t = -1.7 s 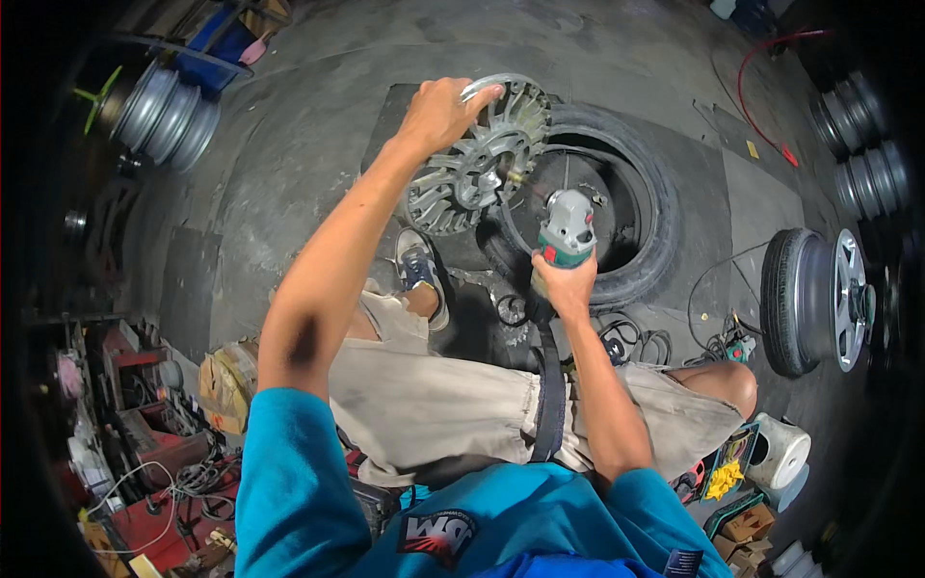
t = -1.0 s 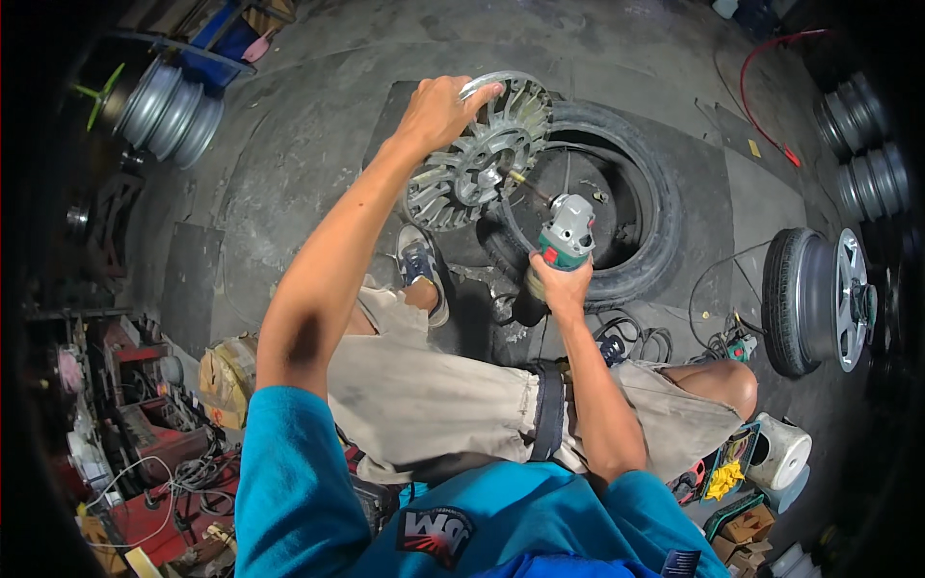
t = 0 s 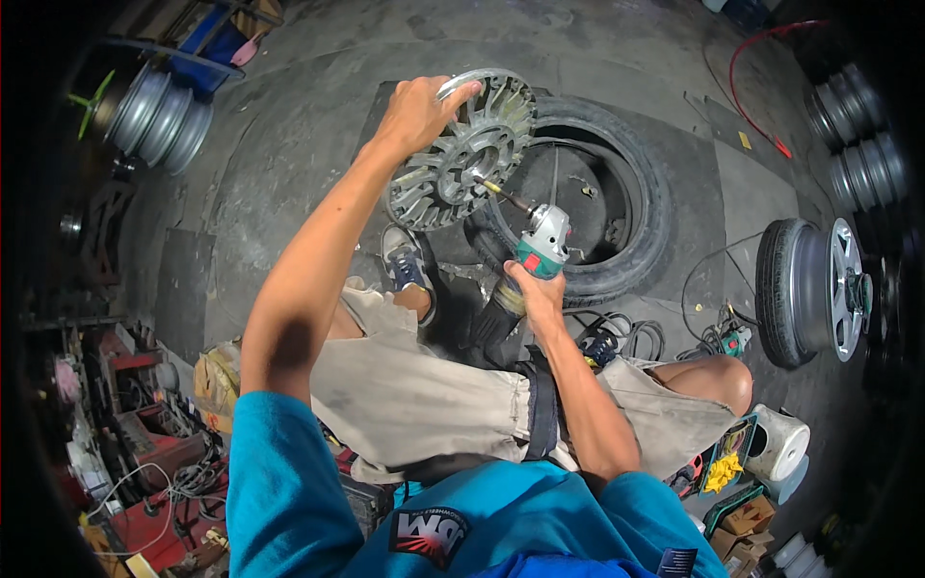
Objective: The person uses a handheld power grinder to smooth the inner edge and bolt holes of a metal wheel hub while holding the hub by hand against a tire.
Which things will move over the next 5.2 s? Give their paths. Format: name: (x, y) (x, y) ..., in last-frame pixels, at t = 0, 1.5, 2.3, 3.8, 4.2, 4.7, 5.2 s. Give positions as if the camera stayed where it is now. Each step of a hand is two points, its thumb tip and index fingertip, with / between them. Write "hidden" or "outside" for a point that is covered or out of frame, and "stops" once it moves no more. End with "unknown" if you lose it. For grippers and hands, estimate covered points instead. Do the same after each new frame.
green and silver angle grinder: (535, 260) (535, 246) (527, 259) (536, 259) (529, 257) (530, 258) (538, 235)
left hand: (480, 86)/(457, 98) (474, 87)/(454, 96) (462, 94)/(442, 106) (487, 86)/(462, 99) (480, 87)/(456, 98) (477, 85)/(454, 98) (465, 87)/(446, 103)
right hand: (507, 265)/(523, 256) (509, 249)/(531, 233) (499, 262)/(513, 254) (509, 262)/(536, 244) (503, 263)/(523, 250) (506, 262)/(522, 252) (513, 238)/(552, 217)

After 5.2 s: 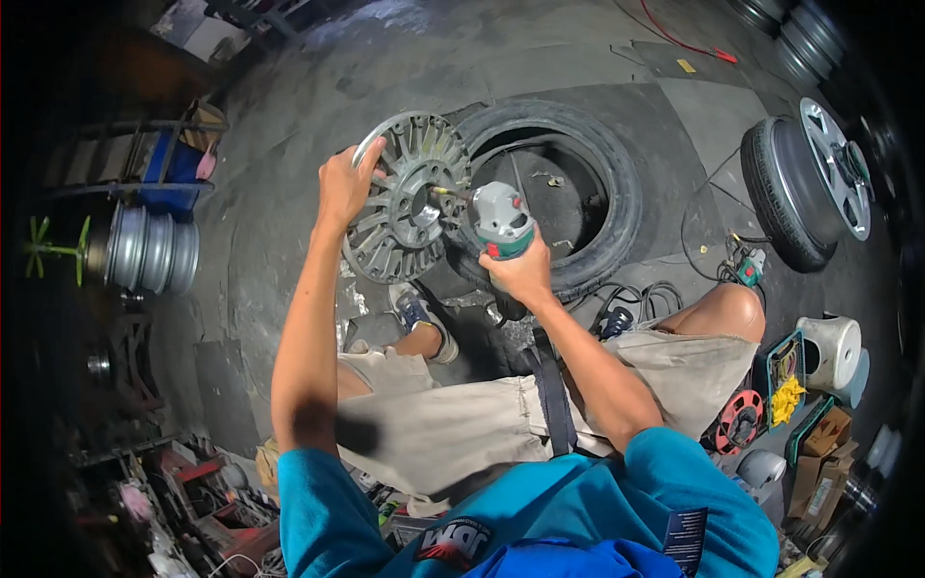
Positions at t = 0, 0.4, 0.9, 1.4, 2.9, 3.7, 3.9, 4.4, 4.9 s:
spoked metal wheel hub: (409, 198) (405, 197) (402, 198) (405, 197) (400, 195) (409, 198) (407, 200) (424, 191) (413, 220)
green and silver angle grinder: (506, 243) (496, 243) (500, 245) (509, 241) (501, 267) (509, 253) (516, 245) (533, 251) (553, 268)
left hand: (382, 141)/(376, 159) (373, 141)/(368, 163) (363, 145)/(361, 163) (367, 144)/(364, 164) (369, 142)/(363, 162) (393, 134)/(380, 154) (388, 136)/(378, 160) (403, 174)/(390, 169) (419, 146)/(410, 137)
right hand: (483, 255)/(514, 222) (477, 258)/(508, 219) (479, 259)/(506, 225) (488, 257)/(511, 236) (487, 273)/(480, 281) (485, 267)/(529, 237) (492, 259)/(538, 227) (507, 264)/(531, 242) (528, 280)/(553, 252)

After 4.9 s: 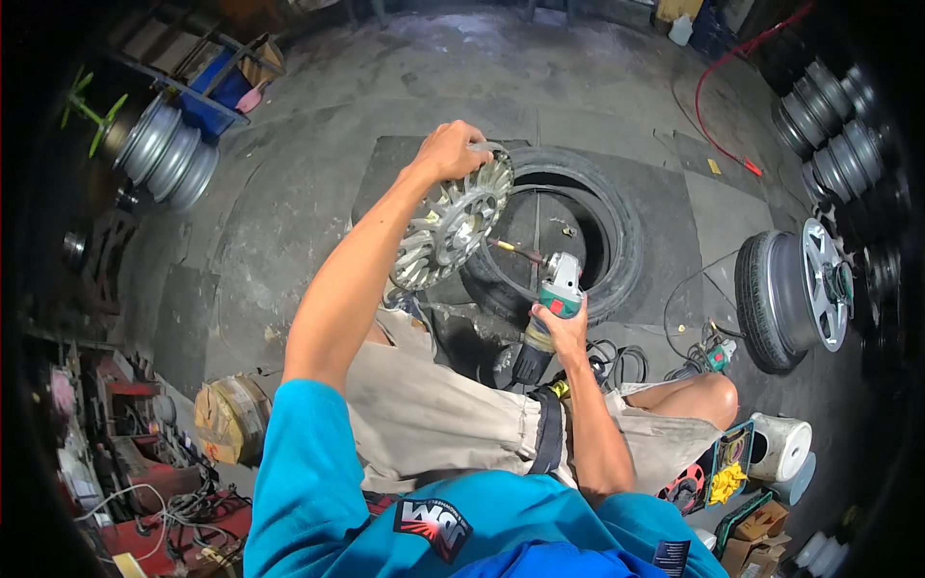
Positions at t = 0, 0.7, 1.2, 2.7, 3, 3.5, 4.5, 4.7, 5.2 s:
green and silver angle grinder: (556, 303) (539, 281) (532, 291) (536, 288) (540, 282) (538, 278) (533, 272) (535, 274) (532, 280)
right hand: (534, 307)/(559, 291) (514, 287)/(549, 271) (509, 297)/(547, 276) (513, 295)/(550, 275) (517, 289)/(555, 268) (512, 286)/(551, 267) stops

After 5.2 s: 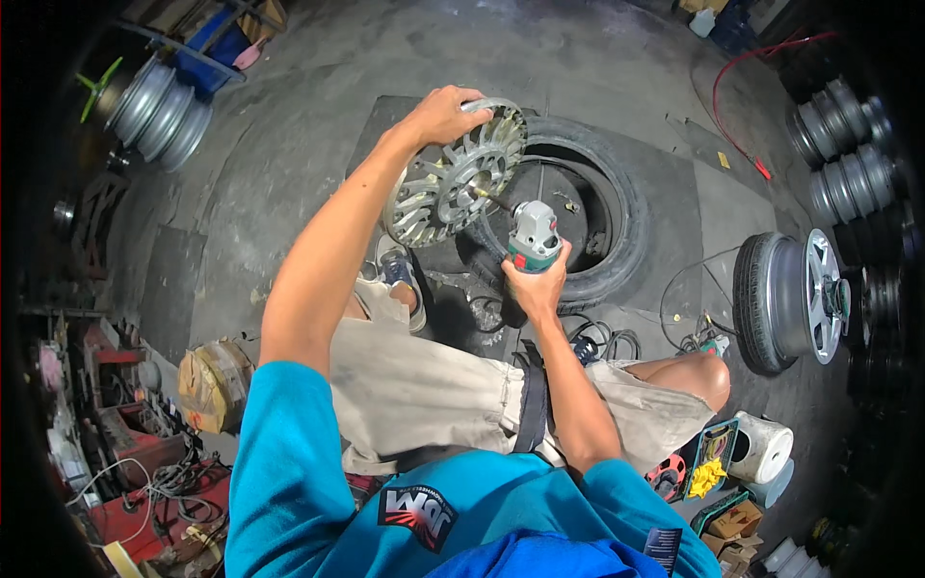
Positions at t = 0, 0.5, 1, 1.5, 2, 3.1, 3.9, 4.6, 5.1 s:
left hand: (489, 114)/(480, 100) (486, 113)/(477, 104) (482, 113)/(476, 99) (482, 114)/(474, 102) (482, 111)/(473, 100) (480, 108)/(472, 99) (493, 112)/(483, 103) (460, 111)/(456, 104) (464, 113)/(462, 109)
right hand: (509, 257)/(553, 235) (503, 261)/(543, 244) (497, 262)/(538, 245) (504, 249)/(548, 234) (506, 247)/(554, 224) (512, 248)/(559, 225) (510, 250)/(553, 227) (505, 253)/(546, 239) (498, 265)/(537, 253)

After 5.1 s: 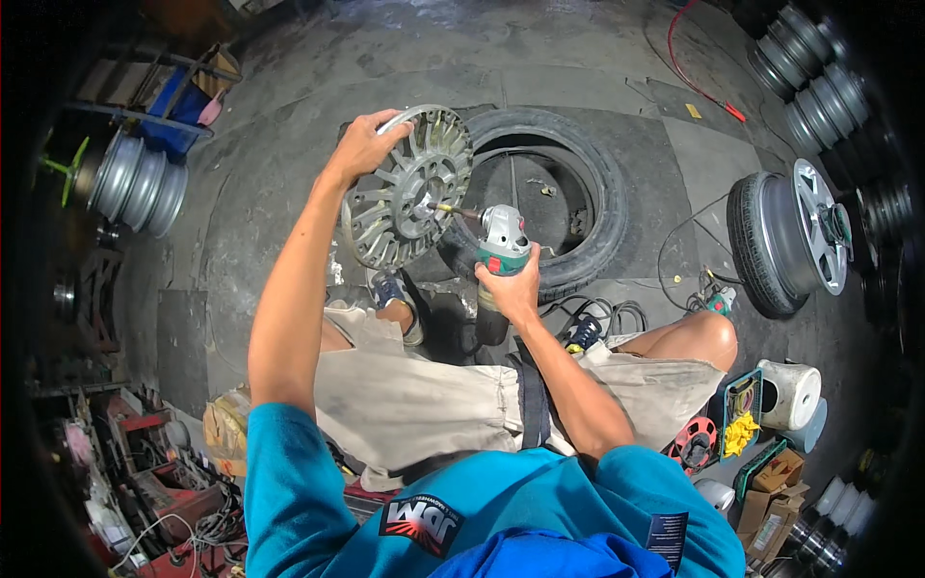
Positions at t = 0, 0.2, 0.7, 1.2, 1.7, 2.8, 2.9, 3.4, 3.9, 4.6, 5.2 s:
green and silver angle grinder: (502, 259) (497, 262) (497, 263) (497, 248) (488, 262) (516, 238) (519, 241) (520, 243) (529, 261) (531, 267) (508, 256)
left hand: (409, 127)/(408, 123) (410, 126)/(408, 124) (407, 127)/(405, 125) (383, 125)/(383, 124) (382, 124)/(383, 126) (412, 124)/(409, 118) (413, 124)/(408, 118) (420, 123)/(417, 116) (412, 126)/(404, 119) (437, 129)/(431, 108) (435, 118)/(421, 113)
right hand: (477, 267)/(515, 246) (473, 272)/(510, 250) (472, 271)/(511, 252) (478, 252)/(502, 237) (472, 265)/(469, 267) (494, 245)/(535, 225) (495, 246)/(536, 227) (496, 249)/(541, 232) (504, 265)/(546, 245) (509, 273)/(536, 252) (487, 263)/(525, 232)

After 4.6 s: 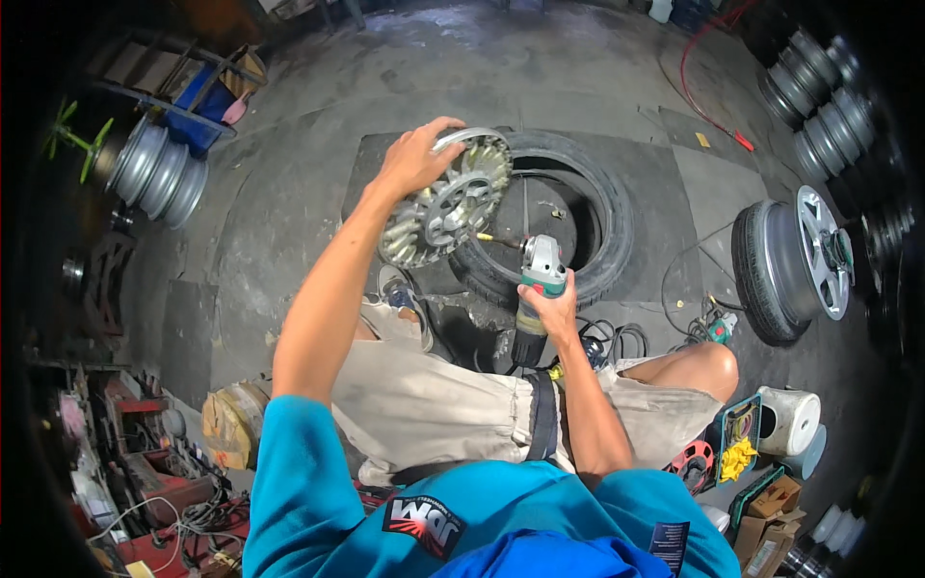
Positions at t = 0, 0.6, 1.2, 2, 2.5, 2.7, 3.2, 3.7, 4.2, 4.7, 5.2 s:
green and silver angle grinder: (541, 285) (519, 272) (526, 266) (517, 270) (523, 265) (522, 269) (523, 267) (521, 266) (531, 258) stops
left hand: (461, 147)/(456, 128) (459, 137)/(446, 131) (457, 139)/(445, 130) (452, 134)/(440, 129) (455, 135)/(443, 129) (454, 135)/(443, 130) (461, 137)/(450, 129) (461, 133)/(450, 128) (458, 135)/(447, 126) (468, 135)/(456, 121) (476, 136)/(463, 122)
right hand: (519, 288)/(545, 270) (499, 278)/(536, 251) (503, 275)/(541, 250) (495, 275)/(533, 251) (499, 274)/(538, 251) (499, 275)/(536, 253) (501, 273)/(538, 252) (500, 273)/(539, 246) (506, 265)/(546, 240) (505, 262)/(547, 231) (506, 265)/(546, 232)

